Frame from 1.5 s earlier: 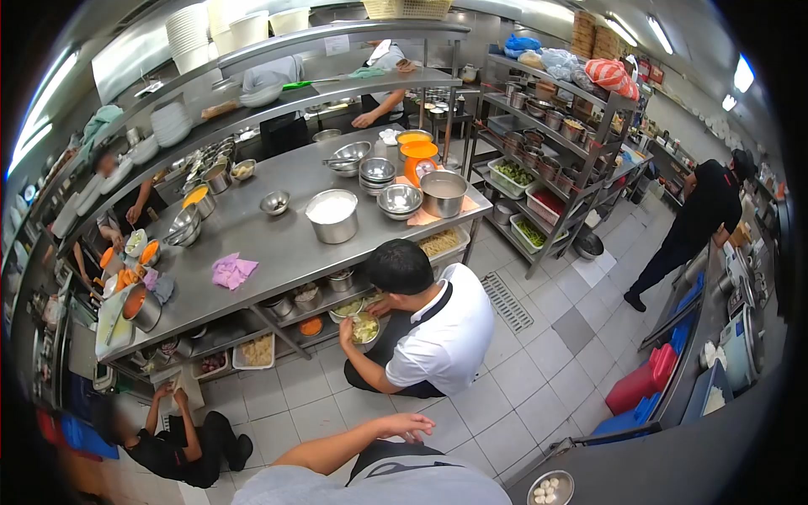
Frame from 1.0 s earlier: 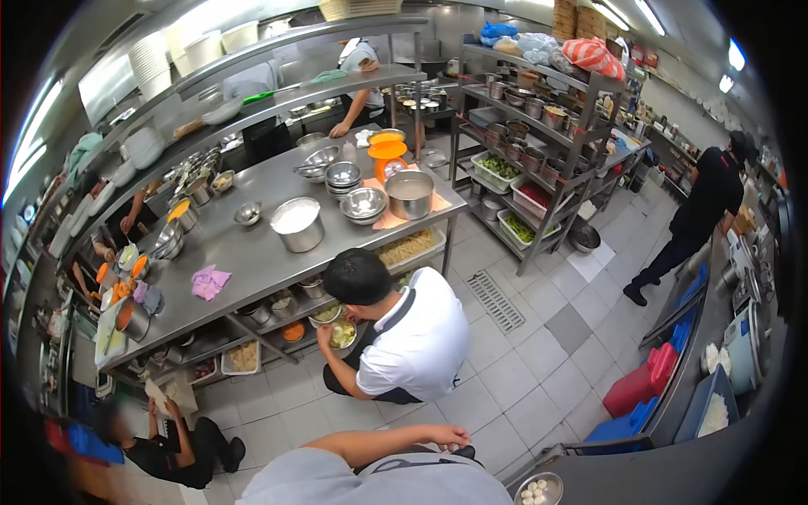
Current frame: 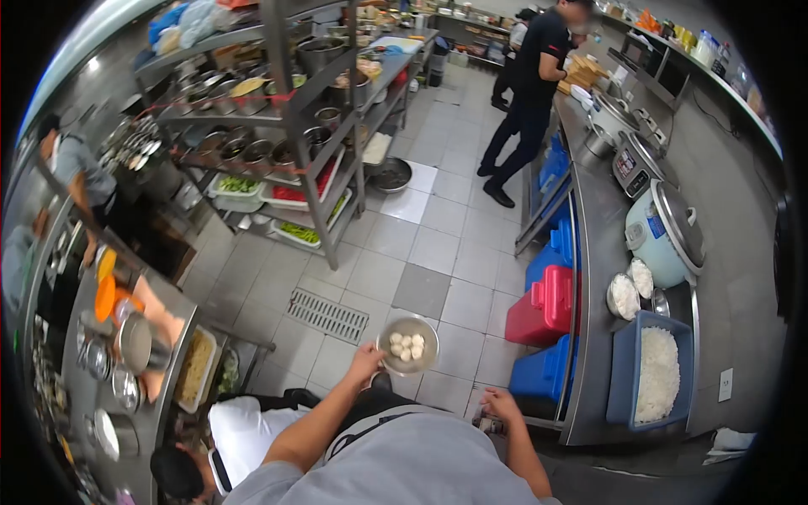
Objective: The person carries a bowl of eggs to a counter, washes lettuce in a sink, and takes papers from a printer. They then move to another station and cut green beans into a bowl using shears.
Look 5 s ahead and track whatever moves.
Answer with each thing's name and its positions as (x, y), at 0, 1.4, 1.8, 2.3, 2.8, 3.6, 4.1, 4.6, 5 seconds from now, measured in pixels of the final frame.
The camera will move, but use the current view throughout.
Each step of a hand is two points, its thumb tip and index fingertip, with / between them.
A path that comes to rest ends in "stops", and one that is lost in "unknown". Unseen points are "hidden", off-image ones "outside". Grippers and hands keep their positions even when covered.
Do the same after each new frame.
small steel bowl of peeled eggs: (408, 345) (433, 90) (443, 85) (435, 58) (397, 33) (365, 27) stops
steel mixing bowl: hidden (387, 26) (387, 26) (387, 26) (387, 26) (387, 26) (387, 26) (397, 14) (416, 21)
left hand: (385, 349)/(381, 351) (427, 73)/(425, 73) (437, 71)/(435, 71) (432, 44)/(431, 45) (404, 22)/(404, 23) (393, 20)/(389, 23) (388, 23)/(384, 22) (396, 13)/(393, 11) (417, 19)/(418, 19)
right hand: (485, 390)/(484, 388) (494, 150)/(493, 154) (485, 122)/(486, 124) (461, 49)/(460, 51) (474, 70)/(474, 72) (469, 44)/(468, 46) (445, 27)/(445, 29) (437, 13)/(435, 14) (416, 6)/(413, 4)

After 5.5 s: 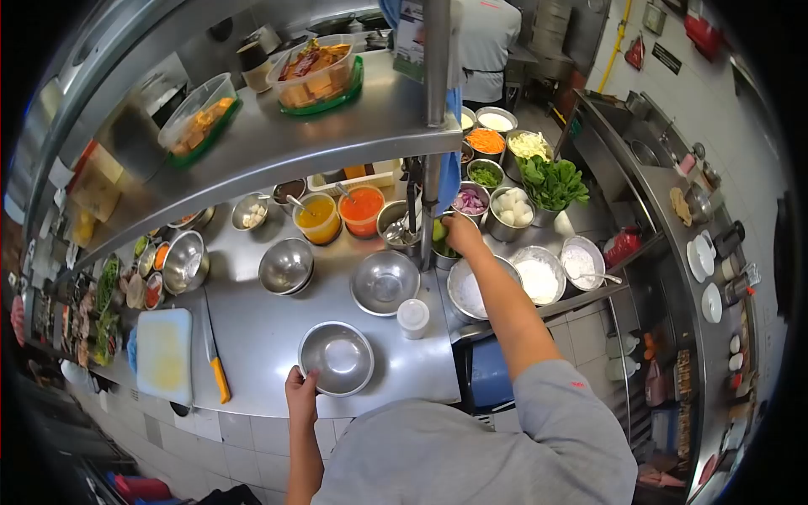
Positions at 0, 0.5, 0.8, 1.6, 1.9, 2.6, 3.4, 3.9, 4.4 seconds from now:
steel mixing bowl: (336, 359) (372, 305) (428, 285) (426, 282) (379, 300) (363, 312) (389, 312) (406, 320) (392, 314)
bunch of green lettuce leaves: (441, 230) (467, 211) (482, 199) (425, 285) (379, 302) (366, 314) (390, 315) (401, 331) (390, 324)
single lettuce leaf: hidden hidden hidden hidden hidden (457, 224) (453, 251) (410, 307) (400, 308)
left hand: (314, 366)/(312, 370) (340, 312)/(340, 313) (399, 281)/(398, 283) (396, 283)/(397, 278) (347, 305)/(348, 302) (333, 322)/(332, 322) (355, 315)/(353, 320) (372, 321)/(368, 327) (360, 317)/(356, 323)
right hand: (451, 233)/(443, 221) (473, 212)/(468, 197) (485, 192)/(482, 175) (468, 260)/(460, 249) (472, 241)/(472, 228) (458, 215)/(467, 213) (471, 221)/(470, 224) (441, 288)/(417, 267) (420, 303)/(401, 287)

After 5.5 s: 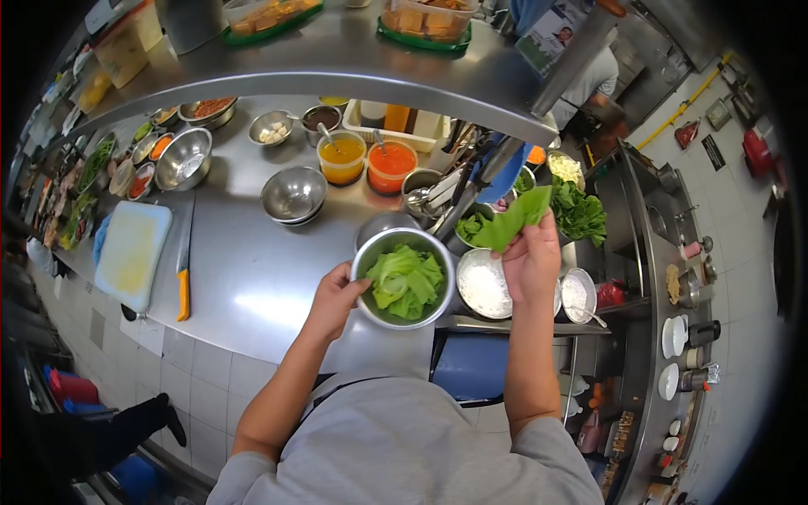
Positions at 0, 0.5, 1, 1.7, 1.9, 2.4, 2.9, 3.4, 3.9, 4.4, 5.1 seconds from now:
steel mixing bowl: (403, 279) (390, 302) (498, 411) (590, 448) (607, 435) (657, 345) (668, 270) (667, 215) (657, 171) (662, 177) (668, 200)
bunch of green lettuce leaves: (404, 280) (391, 303) (487, 403) (592, 445) (611, 433) (664, 343) (667, 270) (666, 215) (656, 172) (661, 177) (666, 201)
single lettuce leaf: (513, 220) (482, 229) hidden hidden hidden hidden hidden hidden hidden hidden hidden
left hand: (366, 279)/(365, 276) (352, 305)/(350, 304) (474, 411)/(461, 409) (576, 443)/(574, 443) (597, 430)/(596, 430) (648, 344)/(648, 342) (666, 269)/(664, 266) (666, 212)/(665, 211) (653, 166)/(654, 164) (656, 170)/(657, 169) (662, 193)/(663, 191)
right hand: (527, 217)/(522, 208) (509, 241)/(510, 231) (471, 411)/(499, 390) (588, 458)/(596, 451) (618, 441)/(627, 430) (674, 346)/(677, 339) (687, 257)/(688, 252) (683, 204)/(684, 202) (687, 206)/(690, 208) (680, 214)/(678, 216) (689, 210)/(686, 212)

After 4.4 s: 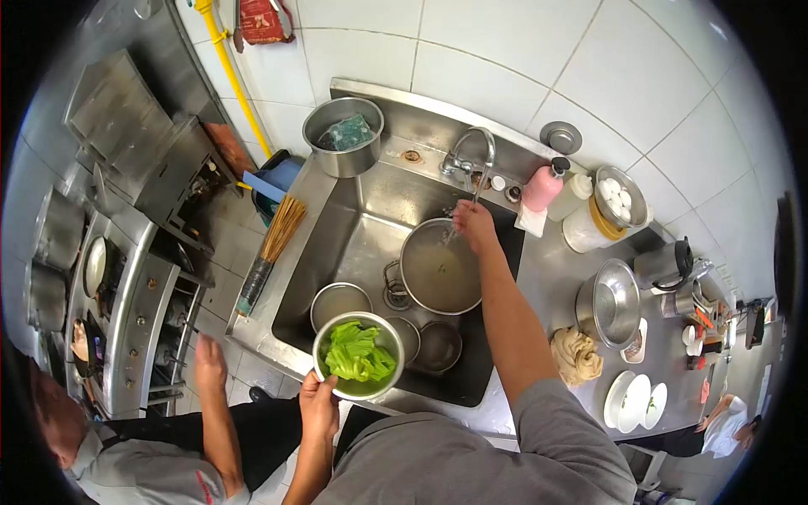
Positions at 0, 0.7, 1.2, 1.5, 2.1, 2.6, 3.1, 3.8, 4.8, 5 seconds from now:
steel mixing bowl: (359, 356) (479, 395) (653, 306) (611, 246) (563, 246) (554, 265) (507, 274) (513, 289) stops
wet steel bowl: (437, 346) (437, 346) (437, 346) (437, 346) (437, 346) (437, 346) (437, 346) (437, 346) (464, 345) (474, 285)
bunch of green lettuce leaves: (359, 352) (439, 383) (486, 251) (472, 227) (462, 236) (456, 252) (451, 282) (479, 269) (521, 339) (542, 321)
left hand: (334, 373)/(331, 371) (415, 400)/(412, 402) (465, 262)/(464, 266) (461, 231)/(459, 235) (451, 231)/(447, 236) (445, 231)/(441, 237) (462, 246)/(450, 250) (404, 300)/(410, 306) (463, 344)/(466, 340) (447, 274)/(452, 263)
right hand: (460, 199)/(457, 199) (482, 206)/(480, 215) (504, 249)/(512, 218) (471, 238)/(465, 218) (458, 250)/(454, 223) (449, 272)/(448, 243) (448, 257)/(444, 254) (494, 256)/(483, 249) (534, 327)/(513, 321) (556, 311)/(551, 305)

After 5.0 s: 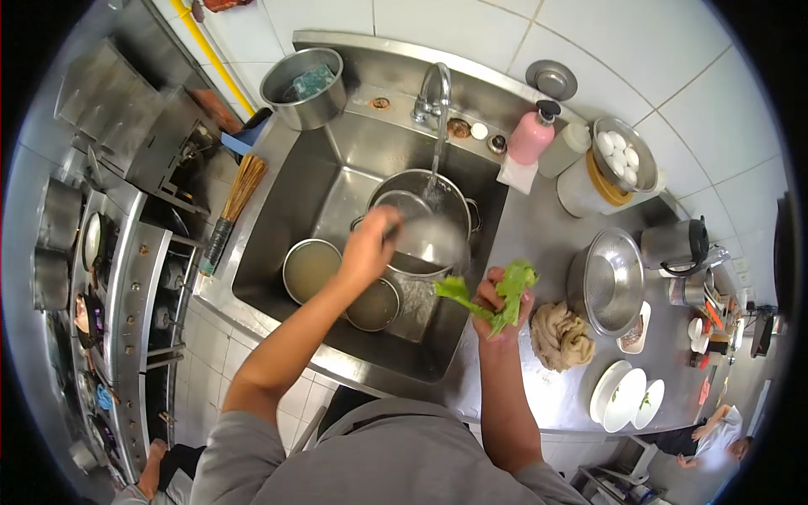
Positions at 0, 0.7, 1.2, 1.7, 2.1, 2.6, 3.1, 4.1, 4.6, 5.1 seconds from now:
wet steel bowl: (427, 245) (437, 182) (440, 198) (425, 186) (437, 182) (438, 192) (423, 193) (423, 201) (423, 196) (415, 174)
bunch of green lettuce leaves: (502, 297) (518, 227) (511, 221) (517, 219) (475, 147) (421, 198) (421, 214) (445, 198) (424, 190) (400, 181)
left hand: (393, 230)/(399, 218) (405, 186)/(402, 165) (411, 203)/(415, 192) (406, 205)/(404, 195) (417, 201)/(412, 180) (417, 209)/(414, 185) (403, 207)/(402, 189) (391, 220)/(397, 203) (399, 199)/(386, 172) (391, 181)/(374, 149)
right hand: (523, 286)/(516, 277) (541, 217)/(534, 198) (532, 211)/(527, 195) (538, 207)/(529, 189) (494, 138)/(494, 125) (420, 208)/(415, 189) (421, 207)/(423, 192) (409, 219)/(407, 205) (386, 211)/(394, 197) (401, 163)/(408, 157)

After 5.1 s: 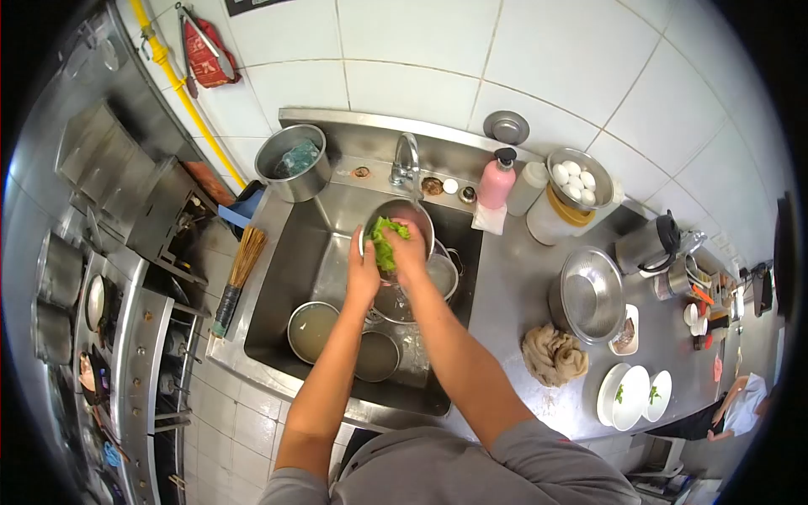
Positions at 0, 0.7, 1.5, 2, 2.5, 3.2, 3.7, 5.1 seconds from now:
wet steel bowl: (398, 234) (412, 238) (413, 249) (409, 239) (406, 231) (395, 267) (389, 260) (419, 318)
bunch of green lettuce leaves: (386, 241) (401, 258) (403, 253) (404, 250) (407, 240) (396, 260) (388, 275) hidden
left hand: (379, 242)/(362, 217) (385, 239)/(388, 235) (397, 247)/(388, 224) (381, 243)/(378, 232) (382, 235)/(386, 233) (404, 268)/(404, 237) (359, 268)/(365, 266) (426, 318)/(428, 298)
right hand: (385, 226)/(391, 220) (400, 257)/(394, 234) (389, 256)/(394, 244) (405, 228)/(407, 217) (410, 210)/(410, 199) (390, 254)/(386, 247) (403, 184)/(402, 181) (402, 314)/(390, 299)

